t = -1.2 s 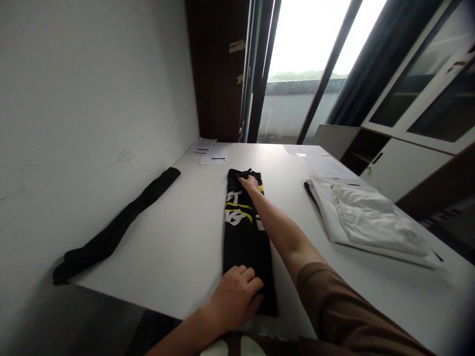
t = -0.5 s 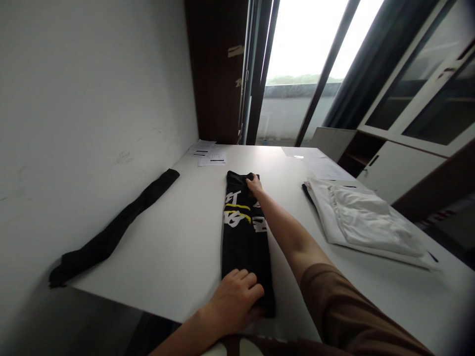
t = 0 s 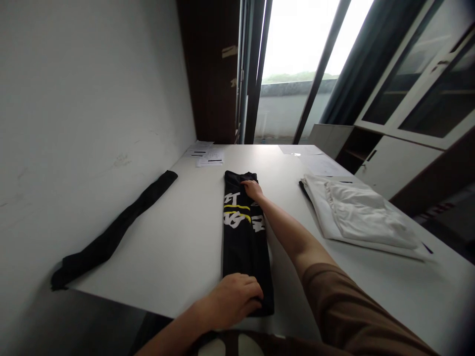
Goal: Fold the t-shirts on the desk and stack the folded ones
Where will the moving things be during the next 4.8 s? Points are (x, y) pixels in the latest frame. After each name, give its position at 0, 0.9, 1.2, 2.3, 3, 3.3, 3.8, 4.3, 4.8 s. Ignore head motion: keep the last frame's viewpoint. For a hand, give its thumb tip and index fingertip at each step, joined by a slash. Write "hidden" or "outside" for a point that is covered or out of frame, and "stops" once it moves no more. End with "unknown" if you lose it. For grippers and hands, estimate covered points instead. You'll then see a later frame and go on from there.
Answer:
black t-shirt with white and yellow print: (245, 231) (244, 232) (244, 231) (243, 226) (243, 229) (243, 231) (242, 231) (245, 216) (245, 244)
left hand: (261, 308)/(261, 306) (228, 192)/(228, 189) (232, 181)/(227, 182) (226, 177)/(226, 175) (252, 184)/(249, 179) (253, 188)/(254, 184) (251, 217)/(255, 208) (231, 245)/(242, 230) (233, 249)/(238, 259)
right hand: (246, 186)/(241, 183) (255, 261)/(243, 244) (257, 287)/(239, 263) (254, 294)/(237, 274) (281, 317)/(254, 287) (274, 294)/(260, 284) (261, 285)/(241, 271) (259, 229)/(256, 232) (261, 249)/(255, 255)

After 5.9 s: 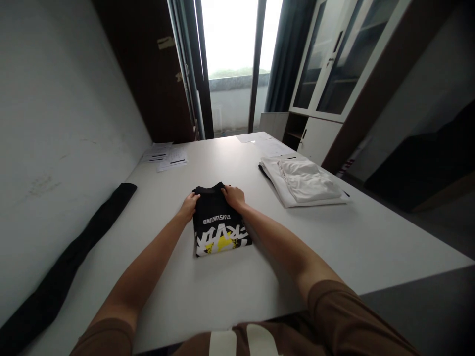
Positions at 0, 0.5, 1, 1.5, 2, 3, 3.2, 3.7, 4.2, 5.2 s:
right hand: (222, 188)/(225, 191) (223, 189)/(225, 189) (226, 193)/(222, 194) (226, 193)/(224, 191) (223, 194)/(222, 189) (219, 198)/(219, 191) stops

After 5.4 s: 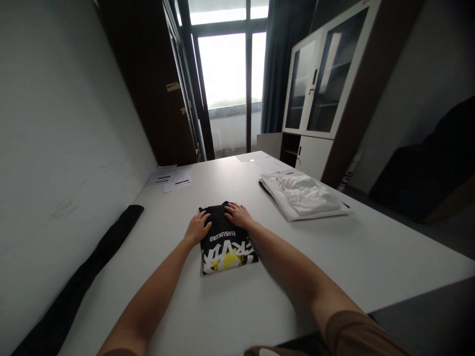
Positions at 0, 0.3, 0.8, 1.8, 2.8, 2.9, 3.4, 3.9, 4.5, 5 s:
left hand: (211, 222)/(211, 215) (210, 222)/(211, 215) (215, 225)/(218, 217) (229, 237)/(233, 224) (230, 236)/(235, 227) (230, 235)/(234, 227) (225, 229)/(230, 228) stops
right hand: (225, 214)/(224, 207) (225, 214)/(224, 207) (226, 214)/(224, 208) (234, 210)/(232, 204) stops

